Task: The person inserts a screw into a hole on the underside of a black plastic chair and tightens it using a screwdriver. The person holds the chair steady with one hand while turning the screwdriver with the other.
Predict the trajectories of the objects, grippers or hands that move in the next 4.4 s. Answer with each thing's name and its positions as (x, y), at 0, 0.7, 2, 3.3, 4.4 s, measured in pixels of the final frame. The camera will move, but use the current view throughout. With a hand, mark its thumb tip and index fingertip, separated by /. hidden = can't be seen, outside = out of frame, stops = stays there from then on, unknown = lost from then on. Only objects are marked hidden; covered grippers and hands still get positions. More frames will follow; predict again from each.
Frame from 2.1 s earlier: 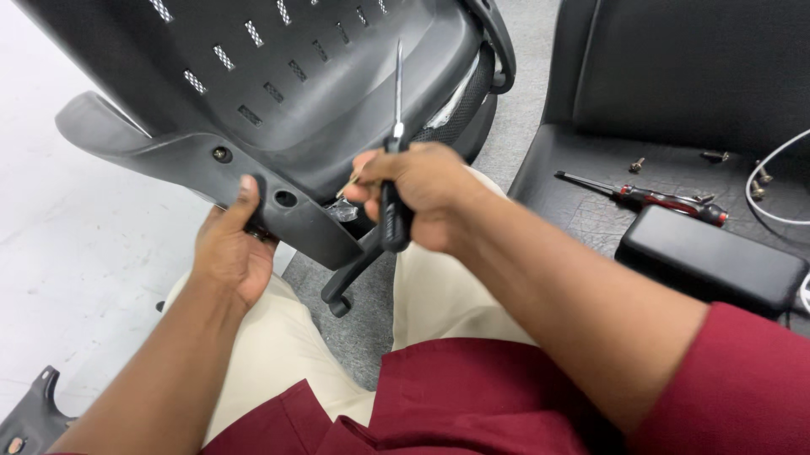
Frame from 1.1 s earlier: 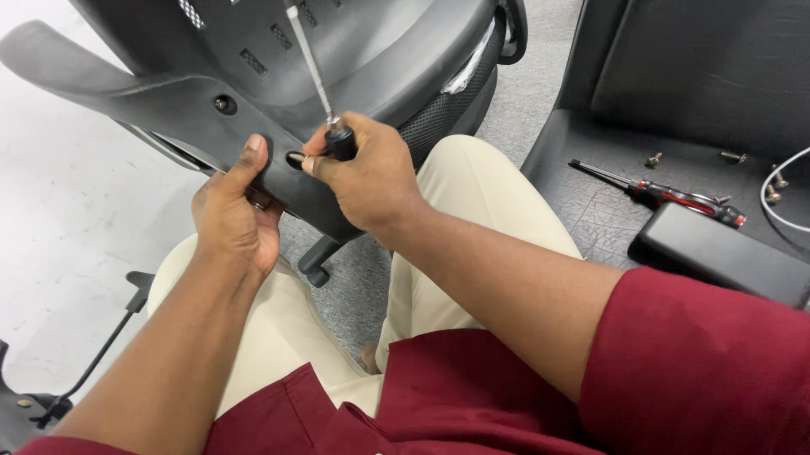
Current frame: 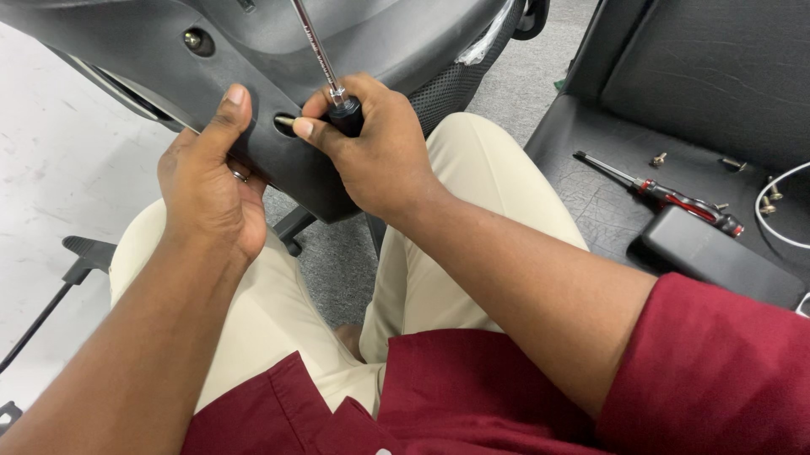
black-handled flathead screwdriver: (338, 99) (339, 102) (348, 117) (436, 201) (441, 175)
brass-colored screw: (286, 121) (270, 118) stops
left hand: (234, 96)/(237, 108) (172, 161)/(213, 164) (351, 262)/(350, 269) (294, 178)/(299, 196) (313, 132)/(243, 79)
right hand: (298, 126)/(315, 124) (306, 130)/(320, 126) (327, 148)/(332, 142) (472, 239)/(446, 185) (471, 211)/(456, 163)

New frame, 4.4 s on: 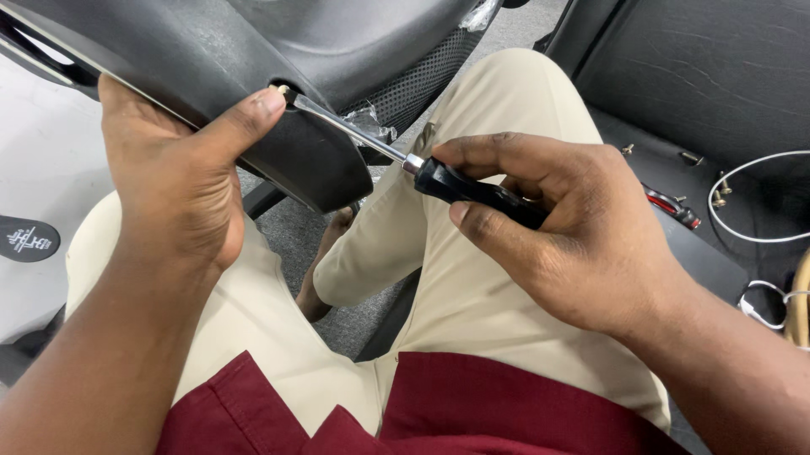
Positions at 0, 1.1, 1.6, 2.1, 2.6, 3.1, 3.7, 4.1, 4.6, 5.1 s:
black-handled flathead screwdriver: (427, 172) (430, 178) (424, 171) (428, 168) (421, 166) (412, 175) (413, 165) (409, 162) (402, 173) (408, 172)
brass-colored screw: (282, 91) (290, 92) (284, 88) (285, 86) (280, 83) (273, 87) stops
left hand: (270, 108)/(176, 32) (277, 101)/(153, 39) (273, 100)/(172, 37) (271, 97)/(180, 42) (270, 98)/(179, 41) (273, 107)/(165, 41) (267, 107)/(158, 35) (267, 109)/(171, 47) (262, 111)/(168, 46) (262, 105)/(178, 48)
right hand: (460, 216)/(444, 159) (464, 221)/(448, 164) (460, 215)/(446, 161) (463, 210)/(447, 160) (463, 187)/(438, 165) (471, 202)/(424, 182) (467, 179)/(434, 172) (463, 161)/(422, 176) (477, 151)/(446, 201) (454, 224)/(429, 181)

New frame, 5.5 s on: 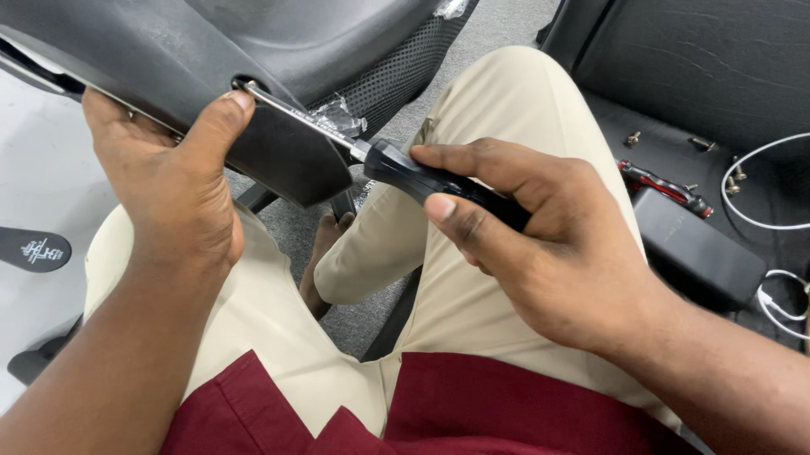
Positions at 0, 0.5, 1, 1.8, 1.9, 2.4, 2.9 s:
black-handled flathead screwdriver: (385, 162) (396, 163) (400, 159) (377, 151) (378, 156) (368, 176) (372, 178)
brass-colored screw: (249, 86) (251, 84) (251, 83) (238, 83) (237, 83) (228, 83) (235, 85)
left hand: (240, 106)/(148, 45) (253, 107)/(143, 45) (251, 107)/(136, 37) (225, 87)/(126, 35) (221, 90)/(131, 37) (214, 94)/(131, 43) (231, 102)/(129, 40)
right hand: (436, 209)/(415, 165) (448, 199)/(424, 166) (461, 189)/(428, 157) (467, 136)/(438, 187) (461, 139)/(433, 205) (423, 205)/(392, 192) (416, 221)/(398, 196)

